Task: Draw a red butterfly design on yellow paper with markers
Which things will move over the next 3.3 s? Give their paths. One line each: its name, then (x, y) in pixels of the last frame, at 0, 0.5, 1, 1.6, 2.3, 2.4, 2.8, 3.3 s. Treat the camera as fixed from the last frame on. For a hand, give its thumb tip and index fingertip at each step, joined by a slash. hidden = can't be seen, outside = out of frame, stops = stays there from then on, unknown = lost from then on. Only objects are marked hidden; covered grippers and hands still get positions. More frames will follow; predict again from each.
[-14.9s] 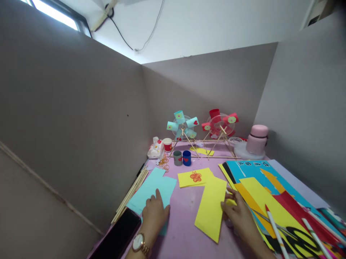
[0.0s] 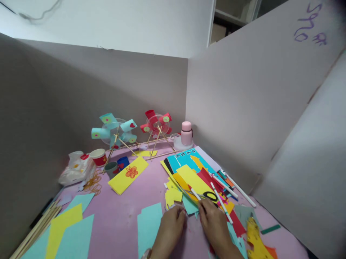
left hand: (188, 210)/(187, 214) (194, 199)/(194, 205) (202, 209)/(199, 201) (192, 197)/(190, 196) (193, 197)/(192, 199) (193, 197)/(192, 199) (193, 196)/(193, 200) (194, 199)/(194, 197)
right hand: (201, 205)/(196, 208) (206, 198)/(203, 202) (211, 194)/(209, 200) (211, 194)/(211, 199) (195, 207)/(196, 202) (195, 206)/(196, 203) (196, 205)/(195, 202) (198, 203)/(194, 206)

